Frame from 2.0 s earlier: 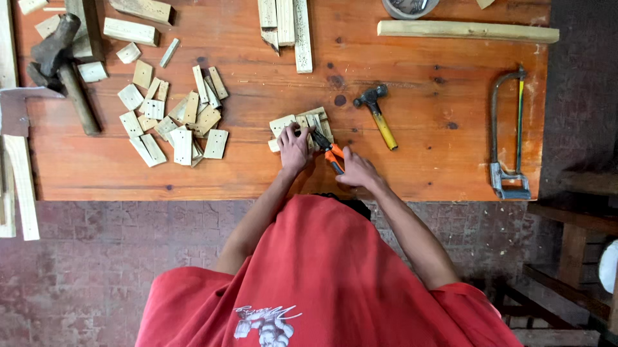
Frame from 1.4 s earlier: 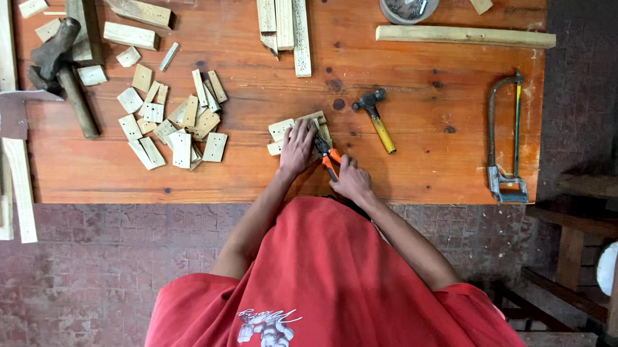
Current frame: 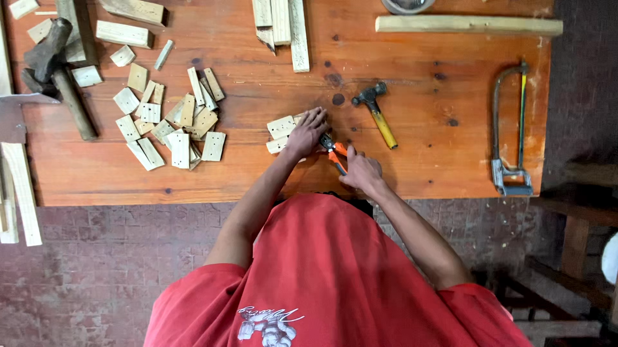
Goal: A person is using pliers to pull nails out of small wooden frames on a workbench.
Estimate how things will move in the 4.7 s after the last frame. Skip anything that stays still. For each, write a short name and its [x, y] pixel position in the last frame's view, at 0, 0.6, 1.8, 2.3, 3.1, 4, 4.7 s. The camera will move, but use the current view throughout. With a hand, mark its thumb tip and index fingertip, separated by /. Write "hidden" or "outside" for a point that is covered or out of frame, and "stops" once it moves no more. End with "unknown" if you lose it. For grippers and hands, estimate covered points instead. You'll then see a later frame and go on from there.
orange-handled pliers: [334, 152] [333, 153] [374, 112] [403, 93] [419, 87] [421, 79] [350, 114]
small metal nail: hidden hidden [362, 90] [369, 74] hidden [398, 6] hidden
left hand: [325, 152]/[328, 124] [323, 153]/[326, 129] [366, 96]/[363, 97] [369, 70]/[367, 75] [381, 62]/[374, 65] [403, 8]/[397, 10] [308, 115]/[308, 106]
right hand: [339, 178]/[352, 155] [331, 177]/[349, 145] [371, 135]/[369, 132] [402, 111]/[392, 106] [415, 103]/[407, 103] [417, 96]/[409, 100] [343, 131]/[344, 139]

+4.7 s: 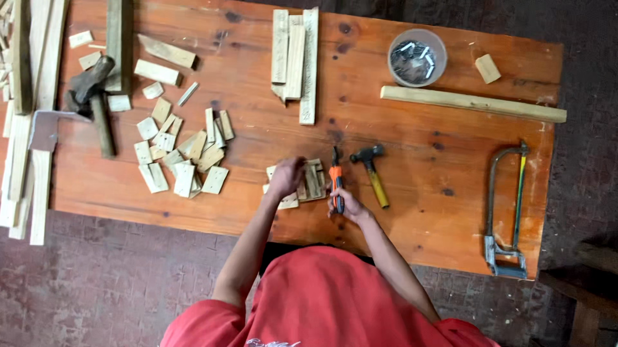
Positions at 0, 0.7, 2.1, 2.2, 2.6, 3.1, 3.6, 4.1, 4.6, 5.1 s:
orange-handled pliers: [336, 174] [313, 177] [273, 184] [280, 187] [301, 191] [298, 185] stops
weathered short wooden slat: [313, 179] [303, 185] [202, 181] [213, 176] [206, 170] stops
left hand: [301, 166]/[303, 158] [296, 186]/[297, 168] [195, 179]/[182, 168] [208, 179]/[195, 165] [271, 187]/[267, 171] [290, 193]/[274, 161] stops
right hand: [327, 190]/[328, 196] [303, 192]/[306, 191] [273, 203]/[275, 193] [280, 207]/[282, 198] [298, 215]/[314, 198] [300, 211]/[312, 186] [297, 208]/[309, 184] [301, 206]/[310, 178] [302, 203]/[312, 179] [297, 203]/[308, 183]

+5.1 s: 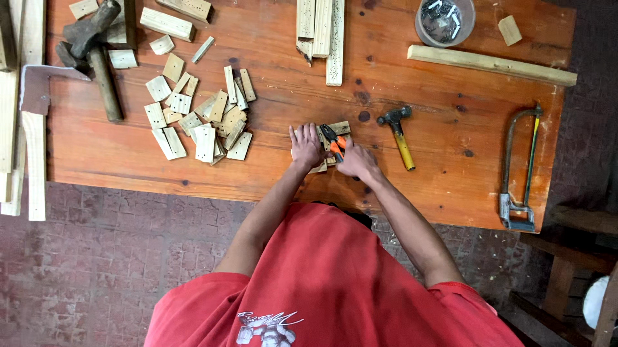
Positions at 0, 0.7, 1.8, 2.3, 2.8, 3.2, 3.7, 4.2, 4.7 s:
orange-handled pliers: [336, 144] [346, 139] [374, 127] [421, 107] [444, 82] [434, 95] [384, 140] [351, 170] [346, 169]
small metal nail: hidden hidden [360, 107] [403, 77] [425, 39] hidden hidden hidden hidden
left hand: [331, 157]/[312, 124] [331, 156]/[313, 125] [360, 109]/[359, 108] [402, 77]/[401, 80] [428, 39]/[426, 45] [421, 57]/[420, 59] [354, 117]/[356, 119] [322, 147]/[325, 141] [330, 163]/[320, 138]
right hand: [341, 164]/[349, 144] [349, 154]/[356, 150] [370, 147]/[369, 139] [411, 124]/[409, 120] [434, 99]/[433, 91] [427, 112]/[423, 104] [381, 156]/[376, 150] [353, 193]/[360, 173] [350, 192]/[358, 168]

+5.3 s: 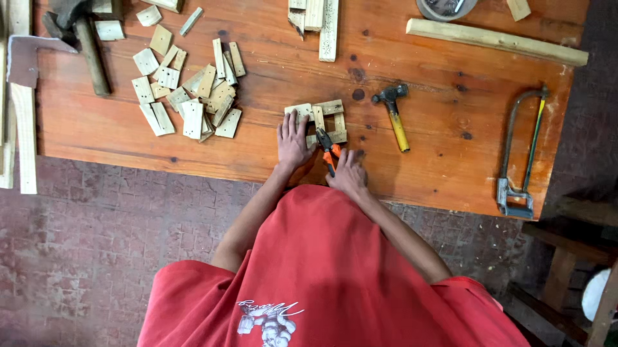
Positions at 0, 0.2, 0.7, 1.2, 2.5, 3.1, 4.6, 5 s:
orange-handled pliers: [329, 152] [328, 153] [329, 157] [327, 149] [353, 140] [389, 123] [416, 92] [360, 113]
left hand: [317, 145]/[307, 116] [316, 145]/[307, 117] [317, 148]/[308, 119] [318, 147]/[309, 118] [327, 135]/[324, 118] [376, 105]/[376, 108] [396, 70]/[392, 85] [317, 121]/[315, 115]
right hand: [329, 176]/[344, 151] [327, 175]/[342, 152] [323, 176]/[342, 159] [321, 173]/[339, 156] [347, 155]/[349, 150] [383, 136]/[380, 135] [410, 107]/[403, 107] [348, 133]/[349, 121]

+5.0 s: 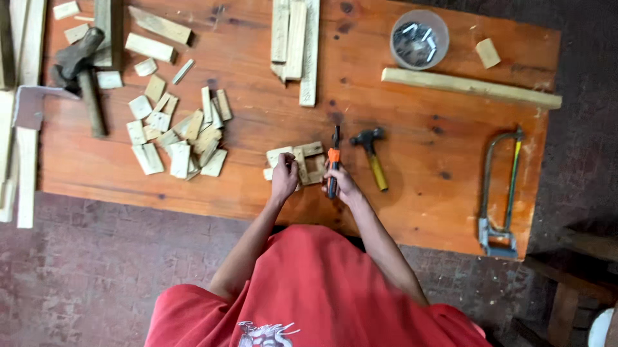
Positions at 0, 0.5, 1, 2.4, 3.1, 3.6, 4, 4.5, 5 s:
orange-handled pliers: [334, 157] [312, 164] [276, 173] [295, 167] [289, 159] [285, 159] [288, 156] [313, 156] [360, 150]
small nailed wooden frame: [295, 166] [286, 170] [274, 174] [284, 167] [287, 166] stops
tan short wooden slat: [301, 166] [296, 168] [250, 152] [199, 113] stops
small metal nail: hidden hidden hidden hidden hidden hidden hidden [301, 139] [345, 124]
left hand: [294, 164]/[292, 157] [296, 170]/[294, 162] [246, 156]/[242, 148] [278, 160]/[272, 146] [284, 161]/[275, 147] [284, 161]/[274, 149] [282, 163]/[273, 148] [300, 144]/[300, 140] [344, 125]/[342, 125]
right hand: [322, 176]/[324, 164] [300, 178]/[303, 169] [267, 188]/[267, 180] [299, 187]/[310, 169] [296, 177]/[304, 162] [290, 177]/[301, 163] [283, 176]/[292, 168] [309, 173]/[311, 168] [349, 167]/[350, 162]

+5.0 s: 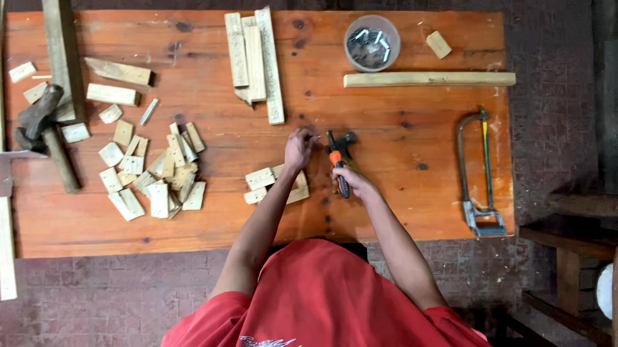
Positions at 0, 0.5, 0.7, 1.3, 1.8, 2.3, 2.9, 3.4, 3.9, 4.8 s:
orange-handled pliers: [336, 159] [368, 127] [370, 120] [355, 141] [296, 177] [268, 190] [265, 185] [261, 183] [264, 183] [258, 186]
small metal nail: [317, 137] [343, 91] [352, 73] hidden hidden hidden hidden hidden hidden hidden
left hand: [316, 138]/[315, 139] [342, 92]/[341, 96] [350, 73]/[349, 78] [329, 109]/[332, 109] [252, 167]/[257, 165] [251, 189]/[244, 177] [255, 189]/[247, 173] [257, 187]/[247, 171] [257, 187]/[250, 172] [251, 192]/[243, 174]
right hand: [329, 178]/[329, 173] [358, 142]/[358, 137] [360, 135]/[360, 129] [349, 158]/[348, 152] [295, 195]/[297, 189] [274, 209]/[281, 188] [279, 200]/[276, 178] [274, 197]/[270, 177] [276, 195]/[275, 177] [266, 202]/[271, 185]

